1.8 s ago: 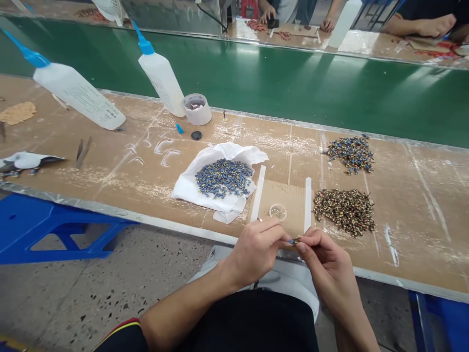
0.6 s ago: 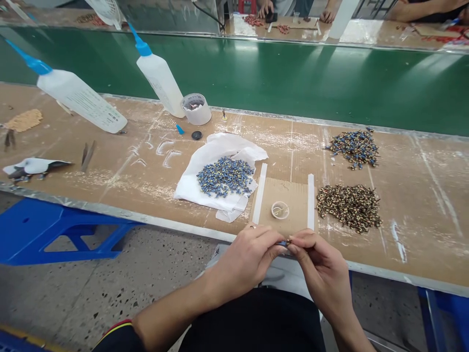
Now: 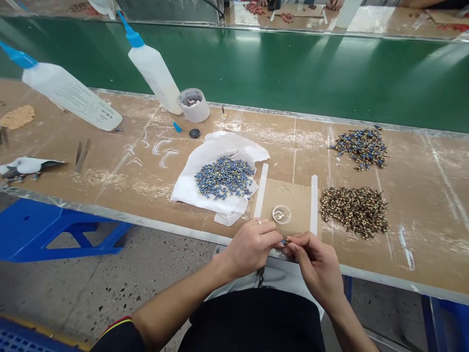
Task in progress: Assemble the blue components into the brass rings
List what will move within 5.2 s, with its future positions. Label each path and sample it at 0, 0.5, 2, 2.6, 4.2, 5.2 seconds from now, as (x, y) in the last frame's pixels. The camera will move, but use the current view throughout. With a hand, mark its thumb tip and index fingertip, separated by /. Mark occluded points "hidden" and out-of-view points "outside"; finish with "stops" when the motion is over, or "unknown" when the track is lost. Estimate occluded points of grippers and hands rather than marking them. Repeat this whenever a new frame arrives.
small blue component: (284, 242) (284, 243) (288, 259) (284, 260) hidden hidden
small brass ring: (288, 241) (287, 241) (292, 260) (287, 260) hidden hidden
left hand: (278, 238)/(277, 249) (272, 241)/(273, 251) (274, 260)/(276, 272) (268, 262)/(272, 273) (210, 188)/(213, 192) (221, 229)/(228, 228)
right hand: (291, 245)/(288, 248) (289, 246)/(290, 258) (294, 260)/(302, 275) (289, 262)/(298, 276) unknown

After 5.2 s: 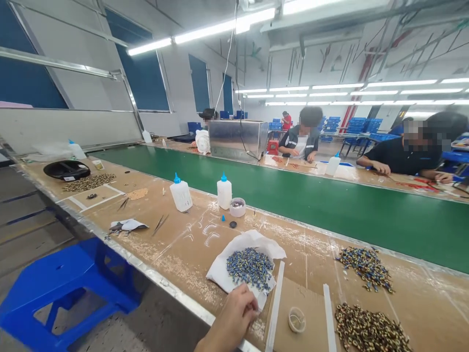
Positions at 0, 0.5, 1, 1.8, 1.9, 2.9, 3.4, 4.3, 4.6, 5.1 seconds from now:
thin wooden toothpick: hidden hidden hidden (307, 316) (307, 317) (325, 333) (314, 345) (310, 342) (312, 338) hidden

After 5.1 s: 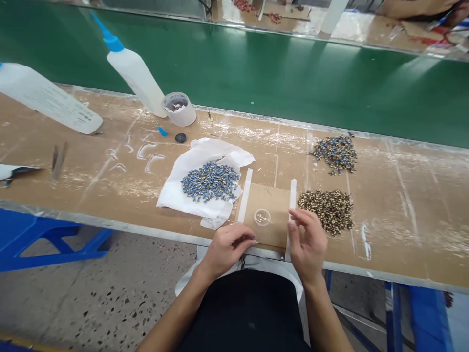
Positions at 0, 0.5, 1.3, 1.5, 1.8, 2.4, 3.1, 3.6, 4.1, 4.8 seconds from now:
small blue component: (256, 241) (255, 244) (262, 244) (263, 244) (263, 247) (254, 254) (256, 265) (263, 264) (271, 261) (271, 269)
small brass ring: hidden (302, 219) (269, 243) (268, 242) (268, 244) (261, 252) (263, 260) (269, 262) (275, 260) (274, 267)
left hand: (256, 240)/(255, 242) (254, 248)/(254, 247) (261, 247)/(265, 247) (260, 248)/(266, 247) (257, 246)/(266, 248) (250, 249)/(252, 261) (253, 262)/(253, 270) (259, 266)/(263, 269) (266, 262)/(268, 266) (257, 261)/(262, 277)
right hand: (294, 225)/(293, 213) (305, 222)/(305, 223) (273, 248)/(273, 245) (270, 249)/(270, 246) (270, 252)/(270, 254) (261, 256)/(265, 263) (263, 266)/(266, 274) (271, 266)/(270, 259) (278, 266)/(279, 273) (276, 268)/(279, 280)

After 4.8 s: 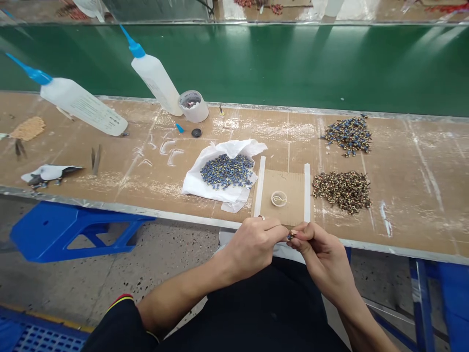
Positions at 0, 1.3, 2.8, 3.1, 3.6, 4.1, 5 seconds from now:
thin wooden toothpick: hidden hidden (282, 202) (280, 201) (281, 199) (291, 203) (281, 213)
small blue component: hidden hidden (261, 214) (270, 217) (272, 217) stops
left hand: (276, 231)/(281, 246) (228, 184)/(228, 182) (259, 214)/(263, 216) (269, 219)/(272, 220) (269, 219)/(278, 213) (273, 220)/(274, 220) (276, 220)/(276, 220)
right hand: (294, 236)/(298, 247) (365, 134)/(367, 135) (290, 208)/(287, 203) (284, 201)/(278, 202) (285, 196)/(282, 199) (302, 201)/(297, 201) (290, 209)/(287, 209)

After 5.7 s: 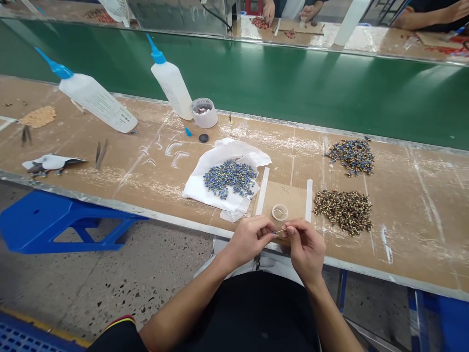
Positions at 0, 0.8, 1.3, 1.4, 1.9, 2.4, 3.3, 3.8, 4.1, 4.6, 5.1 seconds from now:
small blue component: (274, 233) (276, 234) (274, 233) (275, 233) (278, 241) (287, 240) (287, 246) (291, 254) (289, 255) (290, 249) (289, 264)
small brass ring: hidden hidden (315, 214) (316, 213) (313, 224) (296, 240) (292, 246) (295, 252) (293, 252) (294, 250) (293, 265)
left hand: (276, 235)/(274, 237) (275, 235)/(272, 235) (275, 235)/(272, 236) (275, 235)/(273, 236) (280, 244)/(281, 242) (287, 244)/(292, 245) (281, 240)/(282, 251) (283, 249)/(286, 261) (288, 253)/(287, 260) (287, 252)/(289, 256) (284, 265)/(280, 279)
right hand: (289, 229)/(286, 229) (328, 218)/(324, 215) (320, 217)/(315, 215) (318, 217)/(315, 215) (314, 231)/(313, 226) (297, 247)/(298, 241) (295, 251)/(294, 257) (297, 257)/(300, 270) (295, 257)/(294, 265) (297, 255)/(295, 252) (296, 272)/(296, 281)

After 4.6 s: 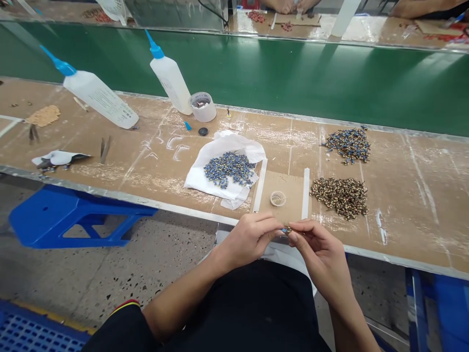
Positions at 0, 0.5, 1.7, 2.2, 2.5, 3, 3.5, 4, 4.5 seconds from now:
small blue component: (285, 230) (284, 243) (283, 247) (282, 237) (283, 240) (279, 244) (279, 240) (285, 246) (285, 235)
small brass ring: (289, 230) (288, 243) (287, 246) (286, 240) (286, 240) (282, 245) (283, 241) (289, 248) (291, 236)
left hand: (282, 231)/(284, 236) (279, 244)/(276, 257) (285, 250)/(277, 265) (279, 238)/(276, 250) (275, 238)/(276, 253) (266, 241)/(269, 256) (272, 243)/(273, 257) (292, 240)/(274, 263) (287, 239)/(278, 253)
right hand: (291, 234)/(289, 231) (290, 250)/(290, 257) (289, 248)/(288, 248) (288, 241)/(288, 242) (288, 243)/(288, 248) (284, 247)/(289, 260) (285, 245)/(285, 253) (290, 249)/(285, 246) (289, 242)/(289, 246)

